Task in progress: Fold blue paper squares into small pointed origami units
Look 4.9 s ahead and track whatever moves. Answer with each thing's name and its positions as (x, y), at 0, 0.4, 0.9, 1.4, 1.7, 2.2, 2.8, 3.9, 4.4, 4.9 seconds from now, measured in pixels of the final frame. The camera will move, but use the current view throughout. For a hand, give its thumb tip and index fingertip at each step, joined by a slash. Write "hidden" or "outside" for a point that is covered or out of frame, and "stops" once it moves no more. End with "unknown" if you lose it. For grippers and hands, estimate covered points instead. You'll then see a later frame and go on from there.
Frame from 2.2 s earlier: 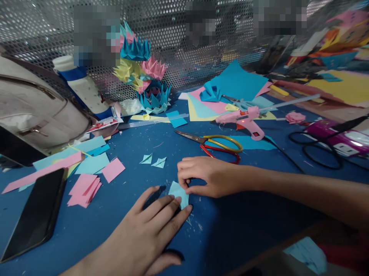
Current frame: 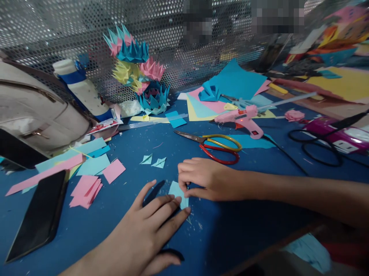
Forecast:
left hand: (184, 259)/(191, 210) (185, 264)/(190, 212) (184, 258)/(190, 211) (185, 259)/(189, 206) (185, 259)/(189, 211) (181, 263)/(189, 217) (182, 256)/(189, 210) (193, 233)/(193, 217) outside/(201, 226) (189, 244)/(184, 200)
right hand: (182, 195)/(186, 193) (183, 188)/(186, 183) (187, 188)/(187, 191) (187, 191)/(183, 196) (193, 207)/(195, 200) (187, 194)/(190, 194) (181, 199)/(180, 196) (179, 191)/(183, 187) (187, 191)/(195, 194) (187, 189)/(204, 192)

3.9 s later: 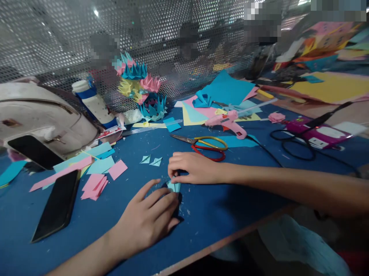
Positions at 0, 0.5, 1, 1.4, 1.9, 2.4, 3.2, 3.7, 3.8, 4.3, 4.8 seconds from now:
left hand: (179, 212)/(181, 202) (194, 257)/(188, 210) (176, 221)/(174, 188) (178, 228)/(175, 188) (181, 228)/(174, 188) (181, 232)/(173, 188) (179, 234)/(173, 189) (178, 227)/(171, 188) (177, 223)/(171, 187) (173, 218)/(170, 188) (170, 221)/(170, 186)
right hand: (171, 183)/(175, 180) (178, 183)/(185, 186) (178, 181)/(192, 183) (177, 188)/(186, 178) (175, 173)/(177, 173) (172, 175)/(172, 178) (178, 180)/(177, 177) (169, 179)/(173, 176) (170, 179)/(173, 177) (169, 180)/(174, 182) (181, 179)/(187, 180)

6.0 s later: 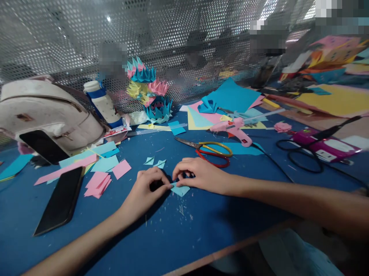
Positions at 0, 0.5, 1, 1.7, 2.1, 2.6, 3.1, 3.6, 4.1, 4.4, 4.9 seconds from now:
light blue paper square: (180, 189) (175, 193) (174, 186) (179, 195) (178, 192) (176, 189) stops
left hand: (171, 182)/(169, 189) (169, 177)/(161, 190) (166, 183)/(169, 185) (169, 190)/(173, 195) (165, 192)/(174, 196) (175, 194)/(170, 201) (172, 190)/(172, 195) (167, 194)/(175, 195) (169, 195)/(175, 197) (171, 193)/(176, 195) (172, 192)/(174, 195)
right hand: (176, 186)/(177, 183) (175, 189)/(181, 190) (180, 181)/(183, 185) (181, 185)/(177, 194) (185, 186)/(182, 192) (183, 196)/(185, 190) (181, 192)/(180, 194) (183, 192)/(175, 198) (183, 193)/(174, 199) (184, 195)/(174, 198) (183, 193)/(177, 197)

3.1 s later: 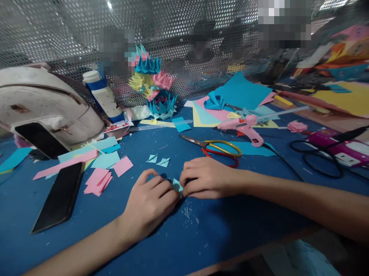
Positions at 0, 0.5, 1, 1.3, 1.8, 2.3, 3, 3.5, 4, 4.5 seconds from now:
left hand: (178, 192)/(177, 197) (173, 197)/(181, 198) (175, 198)/(181, 199) (177, 196)/(182, 197) (178, 195)/(180, 197) (174, 210)/(182, 197) (182, 231)/(186, 194) (185, 231)/(186, 194) (182, 225)/(182, 198) (179, 240)/(184, 192)
right hand: (187, 194)/(186, 196) (189, 194)/(180, 200) (189, 196)/(179, 201) (190, 197)/(179, 200) (190, 196)/(182, 199) (190, 196)/(183, 199) (189, 185)/(188, 189) (188, 194)/(186, 193) (191, 197)/(188, 195) (192, 198)/(189, 195)

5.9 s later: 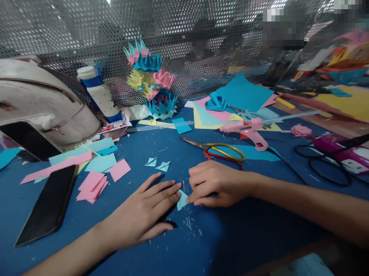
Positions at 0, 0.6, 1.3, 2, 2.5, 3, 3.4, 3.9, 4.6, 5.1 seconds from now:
light blue paper square: (182, 199) (180, 198) (183, 200) (185, 201) (182, 204) (176, 185) (175, 185) (175, 194) (183, 196) (179, 203)
left hand: (175, 232)/(182, 197) (171, 217)/(179, 205) (168, 210)/(181, 202) (165, 207)/(179, 206) (182, 201)/(171, 198) (166, 183)/(171, 171) (173, 187)/(183, 175) (172, 186)/(180, 177) (173, 198)/(182, 188) (174, 192)/(177, 185)
right hand: (195, 205)/(188, 204) (185, 199)/(186, 193) (194, 214)/(195, 200) (180, 205)/(185, 188) (178, 190)/(186, 195) (182, 183)/(186, 188) (181, 187)/(187, 192) (180, 194)/(188, 196) (182, 183)/(192, 193) (183, 186)/(182, 190)

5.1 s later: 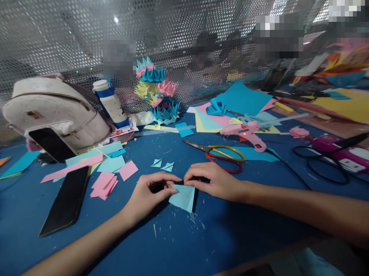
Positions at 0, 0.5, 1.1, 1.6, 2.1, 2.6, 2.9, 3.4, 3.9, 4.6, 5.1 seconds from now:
light blue paper square: (183, 198) (184, 203) (178, 204) (185, 197) stops
left hand: (178, 188)/(181, 182) (180, 194)/(183, 188) (176, 189)/(178, 194) (178, 186)/(172, 194) (171, 187)/(173, 193) (174, 198)/(180, 197) (174, 199)/(179, 196) (174, 193)/(174, 199) (173, 201)/(177, 201) (174, 212)/(181, 202) (179, 222)/(186, 206)
right hand: (186, 182)/(186, 187) (186, 195)/(189, 199) (185, 205)/(188, 201) (184, 181)/(192, 191) (187, 185)/(187, 189) (189, 187)/(184, 190) (191, 195)/(186, 197) (189, 189)/(185, 191) (190, 196)/(185, 199) (193, 199)/(187, 200) (193, 197)/(194, 195)

